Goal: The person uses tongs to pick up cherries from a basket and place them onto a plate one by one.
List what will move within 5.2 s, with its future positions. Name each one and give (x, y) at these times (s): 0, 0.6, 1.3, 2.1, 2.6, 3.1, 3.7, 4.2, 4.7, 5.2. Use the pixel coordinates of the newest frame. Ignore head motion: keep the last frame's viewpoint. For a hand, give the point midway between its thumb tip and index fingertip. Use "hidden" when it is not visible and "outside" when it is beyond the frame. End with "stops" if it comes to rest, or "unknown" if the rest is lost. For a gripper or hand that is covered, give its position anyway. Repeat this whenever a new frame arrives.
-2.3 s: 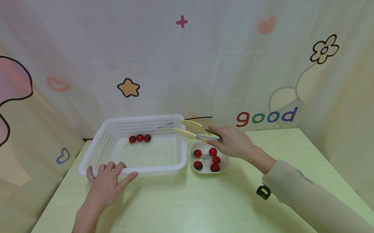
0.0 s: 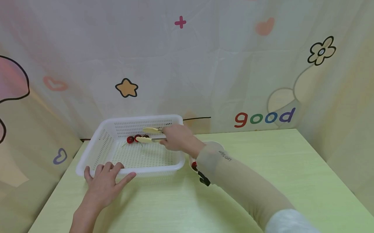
yellow-tipped metal tongs: (157, 136) (156, 138) (157, 138) (159, 136) (161, 137) (168, 135) (173, 135) (182, 137) (191, 137) (205, 139)
red cherry: (146, 137) (146, 137) (145, 137) (146, 136) (147, 137) (152, 134) (154, 134) (161, 133) (168, 131) (183, 132)
right hand: (166, 138) (167, 142) (167, 142) (169, 139) (170, 139) (177, 136) (184, 138) (192, 139) (201, 139) (215, 141)

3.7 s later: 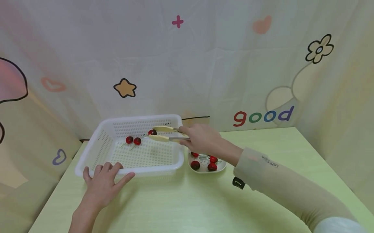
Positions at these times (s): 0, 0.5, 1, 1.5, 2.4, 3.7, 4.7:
yellow-tipped metal tongs: (171, 135) (180, 136) (189, 136) (204, 139) (221, 149) (225, 156) (223, 152)
red cherry: (153, 133) (160, 133) (167, 131) (182, 131) (198, 141) (203, 153) (203, 152)
right hand: (182, 137) (190, 138) (199, 138) (213, 140) (228, 149) (233, 155) (230, 151)

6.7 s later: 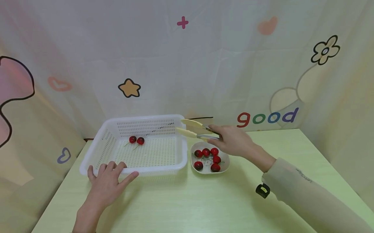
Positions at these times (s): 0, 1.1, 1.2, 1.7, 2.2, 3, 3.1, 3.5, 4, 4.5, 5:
yellow-tipped metal tongs: (200, 132) (173, 132) (171, 132) (164, 132) (153, 138) (152, 140) stops
right hand: (208, 134) (181, 135) (180, 134) (172, 135) (162, 139) (162, 144) stops

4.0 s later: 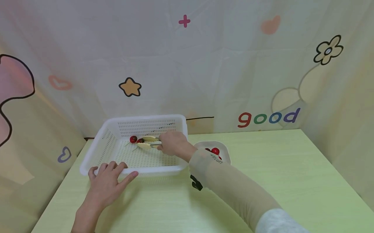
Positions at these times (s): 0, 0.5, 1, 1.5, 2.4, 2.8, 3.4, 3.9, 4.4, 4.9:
yellow-tipped metal tongs: (154, 142) (153, 142) (154, 141) (156, 140) (162, 140) (165, 139) (173, 141) (180, 140) (188, 141) (201, 141)
red cherry: (140, 141) (139, 140) (139, 140) (139, 138) (143, 138) (146, 137) (152, 138) (158, 135) (165, 135) (178, 134)
right hand: (164, 145) (164, 145) (166, 144) (167, 142) (173, 142) (177, 141) (183, 142) (191, 142) (198, 143) (211, 144)

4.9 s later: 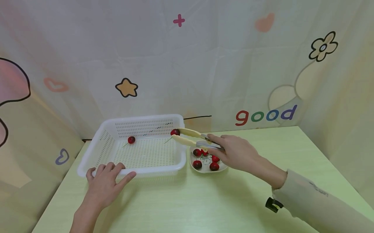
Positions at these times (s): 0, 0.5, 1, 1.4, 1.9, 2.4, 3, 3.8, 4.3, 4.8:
yellow-tipped metal tongs: (199, 140) (211, 142) (218, 146) (224, 150) (226, 156) (228, 158) (227, 157) (224, 156) (223, 149) (217, 141)
red cherry: (175, 133) (188, 133) (196, 137) (201, 141) (205, 149) (208, 153) (207, 155) stops
right hand: (209, 143) (220, 145) (227, 148) (231, 151) (233, 157) (235, 159) (234, 158) (231, 155) (230, 150) (224, 143)

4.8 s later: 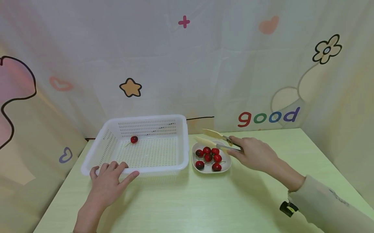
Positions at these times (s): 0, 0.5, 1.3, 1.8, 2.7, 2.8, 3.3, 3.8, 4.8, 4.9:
yellow-tipped metal tongs: (220, 142) (209, 137) (190, 134) (176, 132) (157, 133) (155, 134) (149, 135) (148, 139) (146, 140) (146, 142)
right hand: (227, 144) (217, 139) (199, 138) (185, 134) (167, 135) (165, 136) (160, 137) (159, 141) (156, 142) (156, 144)

